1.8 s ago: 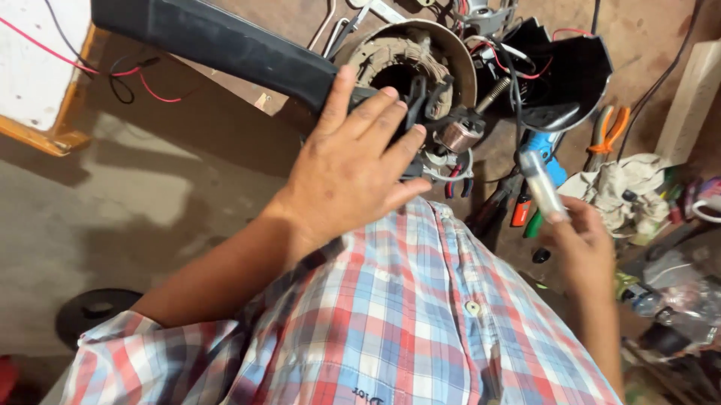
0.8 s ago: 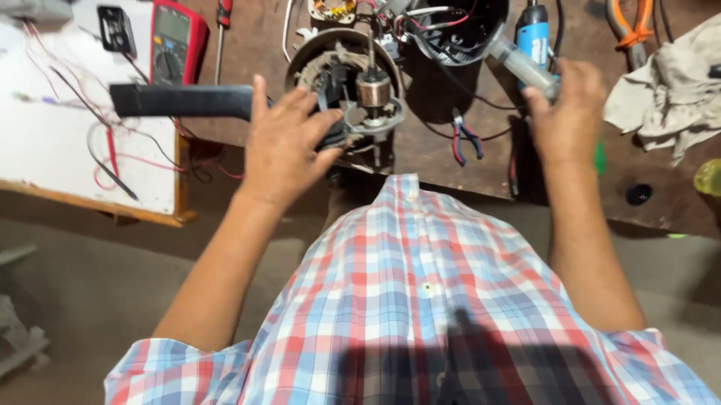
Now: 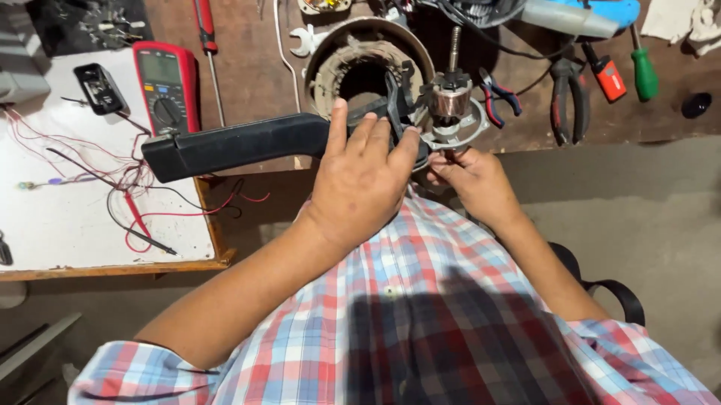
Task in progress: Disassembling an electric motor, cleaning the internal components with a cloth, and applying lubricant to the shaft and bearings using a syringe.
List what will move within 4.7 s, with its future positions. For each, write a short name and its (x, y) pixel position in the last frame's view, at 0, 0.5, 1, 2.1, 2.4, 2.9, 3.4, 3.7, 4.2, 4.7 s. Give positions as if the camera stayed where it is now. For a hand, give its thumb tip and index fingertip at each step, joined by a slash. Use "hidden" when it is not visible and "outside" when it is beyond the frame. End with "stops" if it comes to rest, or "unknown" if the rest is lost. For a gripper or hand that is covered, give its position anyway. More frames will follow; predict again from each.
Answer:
off-white cleaning cloth: (685, 20) (685, 20) (685, 20) (685, 20) (685, 20) (685, 20) (685, 20) (685, 20) (685, 20) outside
motor rotor with metal bracket: (451, 101) (452, 100) (451, 105) (451, 94) (450, 96) (453, 101) (451, 98) (457, 99) (467, 90) (467, 90)
black plastic handle assembly: (282, 137) (308, 149) (304, 150) (310, 147) (310, 148) (311, 148) (309, 148) (312, 148) (311, 150) (312, 154)
left hand: (400, 153)/(409, 130) (408, 170)/(413, 132) (410, 162)/(413, 130) (410, 160)/(410, 126) (412, 161)/(412, 128) (408, 166)/(409, 126) (413, 155)/(412, 128) (413, 151)/(417, 130) (413, 171)/(415, 118) (428, 188)/(400, 130)
right hand: (435, 161)/(428, 162) (461, 145)/(429, 153) (443, 149)/(438, 163) (456, 132)/(456, 156) (460, 136)/(447, 143) (469, 136)/(452, 150) (459, 134)/(451, 147) (458, 138)/(451, 151) (513, 138)/(505, 125) (700, 46)/(702, 34)

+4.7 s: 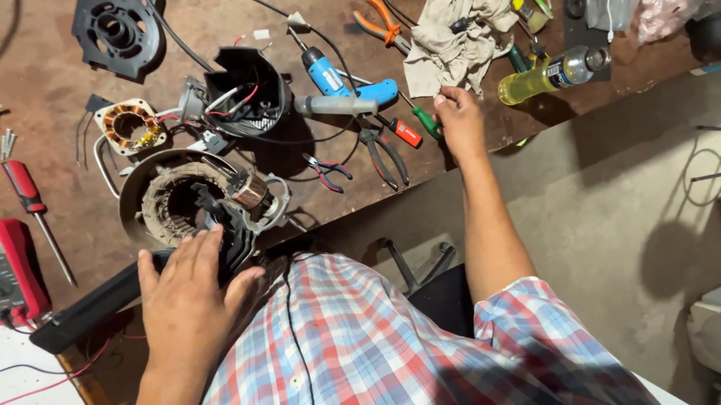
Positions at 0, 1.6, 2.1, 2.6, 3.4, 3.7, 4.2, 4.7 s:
off-white cleaning cloth: (456, 47) hidden hidden (489, 339) (307, 278) (281, 210) (297, 222) (310, 223)
motor rotor with metal bracket: (250, 192) (250, 192) (250, 192) (250, 192) (250, 192) (247, 179) stops
black plastic handle assembly: (130, 283) (142, 263) stops
left hand: (260, 274)/(215, 232) (215, 299)/(191, 285) (214, 351)/(197, 318) outside/(352, 370) (171, 349)/(208, 359) (277, 223)/(257, 226) (285, 222)/(269, 229) (299, 224)/(286, 234)

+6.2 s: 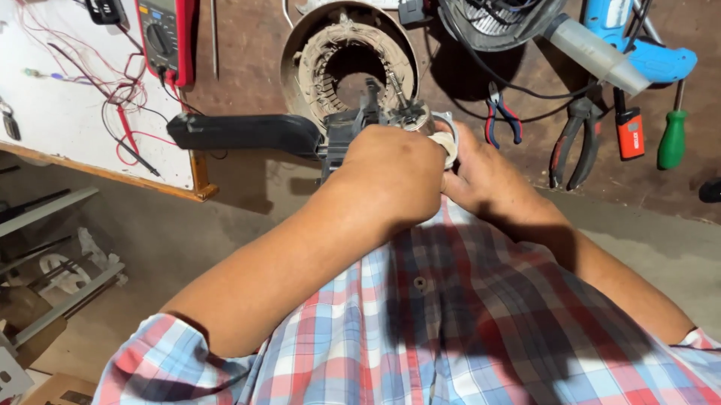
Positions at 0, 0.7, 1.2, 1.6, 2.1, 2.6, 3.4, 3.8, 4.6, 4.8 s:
off-white cleaning cloth: (444, 146) (437, 142) (398, 160) (417, 144) (492, 219) (466, 153) (449, 183) (454, 186) (447, 181) (432, 191)
motor rotor with metal bracket: (410, 120) (409, 124) (407, 132) (387, 95) (400, 134) (411, 137) (414, 148) (423, 154) (420, 145) (423, 151)
black plastic handle assembly: (282, 133) (282, 133) (282, 133) (282, 133) (282, 133) (287, 165) (281, 158) (276, 140) (279, 133) (276, 129)
left hand: (431, 177)/(420, 182) (440, 171)/(428, 178) (391, 180)/(381, 189) (408, 174)/(413, 179) (461, 262)/(467, 222) (421, 213)/(412, 170) (403, 178)/(403, 184) (403, 179)/(406, 188) (407, 182)/(407, 182) (402, 182)/(397, 193)
right hand: (428, 177)/(436, 124) (427, 175)/(431, 122) (424, 183)/(431, 126) (430, 183)/(439, 126) (515, 218)/(498, 210) (500, 113)/(482, 105) (463, 149)/(445, 146) (460, 162)/(452, 157) (469, 173)/(459, 135) (447, 191)/(453, 164)

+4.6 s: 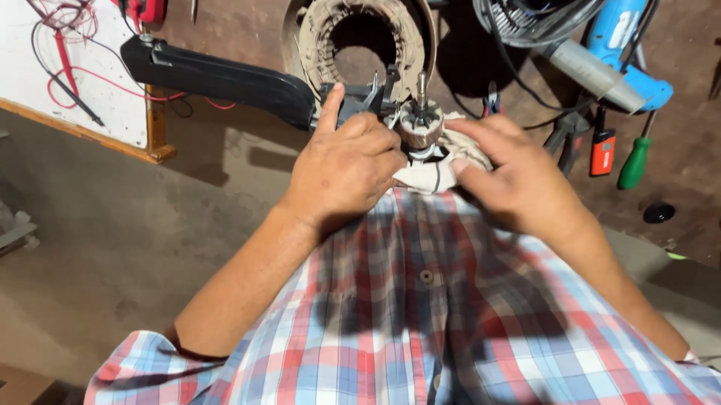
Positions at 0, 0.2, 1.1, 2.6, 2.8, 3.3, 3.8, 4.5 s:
off-white cleaning cloth: (439, 169) (425, 176) (467, 175) (515, 288) (509, 267) hidden hidden (369, 88)
left hand: (399, 164)/(399, 164) (394, 163)/(387, 175) (396, 163)/(399, 169) (417, 296)/(432, 253) (354, 234)/(359, 223) (458, 266)/(474, 253) (373, 201)/(379, 188) (247, 210)/(247, 205)
right hand: (464, 163)/(457, 123) (440, 179)/(446, 152) (500, 187)/(494, 176) (645, 374)/(589, 344) (680, 390)/(661, 394) (464, 244)/(461, 230) (462, 197)/(453, 193) (422, 184)/(419, 177)

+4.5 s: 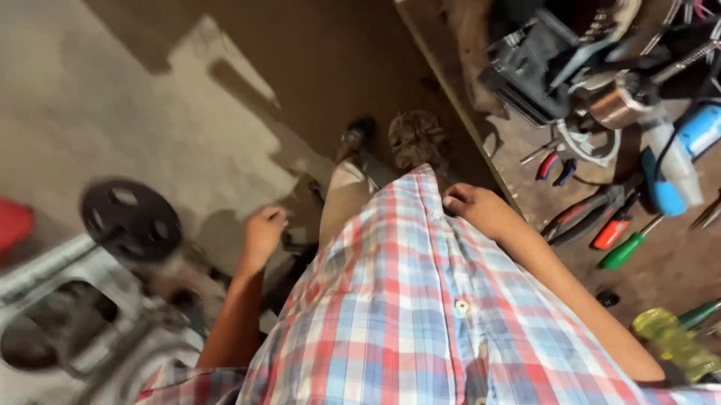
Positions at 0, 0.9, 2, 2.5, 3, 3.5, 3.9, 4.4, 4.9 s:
off-white cleaning cloth: (417, 138) (417, 138) (361, 174) (449, 276) (476, 303) (474, 154) (564, 119) (455, 162) (432, 110)
motor rotor with metal bracket: (617, 102) (617, 102) (617, 102) (617, 102) (617, 102) (617, 102) (617, 102) (479, 86) (459, 90)
left hand: (284, 210)/(284, 209) (331, 222)/(330, 215) (366, 205)/(349, 176) (444, 288)/(444, 248) (497, 334)/(510, 297) (500, 148)/(494, 118) (589, 102)/(613, 81) (436, 115)/(430, 116) (462, 87)/(435, 85)
right hand: (444, 199)/(442, 197) (431, 180)/(434, 175) (355, 233)/(349, 233) (460, 307)/(445, 304) (528, 329)/(531, 279) (573, 243)/(557, 211) (641, 162)/(606, 156) (500, 112)/(477, 108) (473, 110)/(453, 109)

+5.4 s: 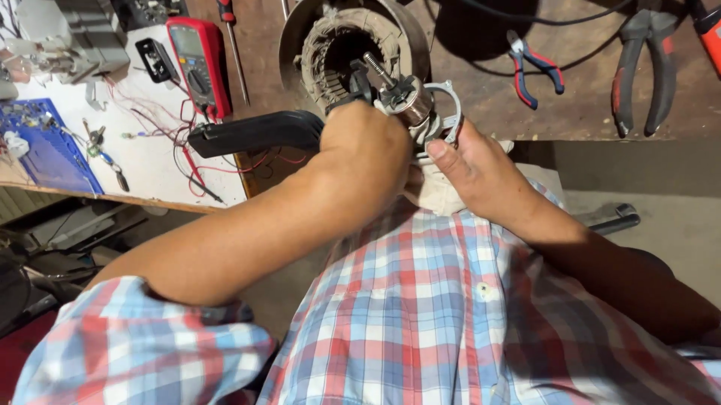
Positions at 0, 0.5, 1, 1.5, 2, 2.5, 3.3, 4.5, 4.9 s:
off-white cleaning cloth: (434, 189) (363, 136) (428, 189) (401, 137) (365, 199) (472, 188) (583, 97) (563, 101) (540, 56)
motor rotor with metal bracket: (410, 102) (414, 106) (415, 102) (412, 93) (423, 107) (424, 119) (424, 119) (424, 119) (425, 130)
left hand: (416, 162)/(382, 160) (336, 147)/(302, 170) (412, 163)/(396, 161) (449, 182)/(415, 160) (378, 232)/(341, 236) (422, 304)/(506, 196) (543, 164)/(576, 101) (519, 102)/(526, 77) (547, 131)/(541, 119)
right hand: (428, 137)/(421, 116) (434, 142)/(424, 114) (434, 146)/(423, 113) (439, 147)/(423, 157) (457, 161)/(467, 124) (546, 189)/(532, 180) (586, 153)/(583, 144) (632, 160)/(615, 112) (452, 118)/(453, 98)

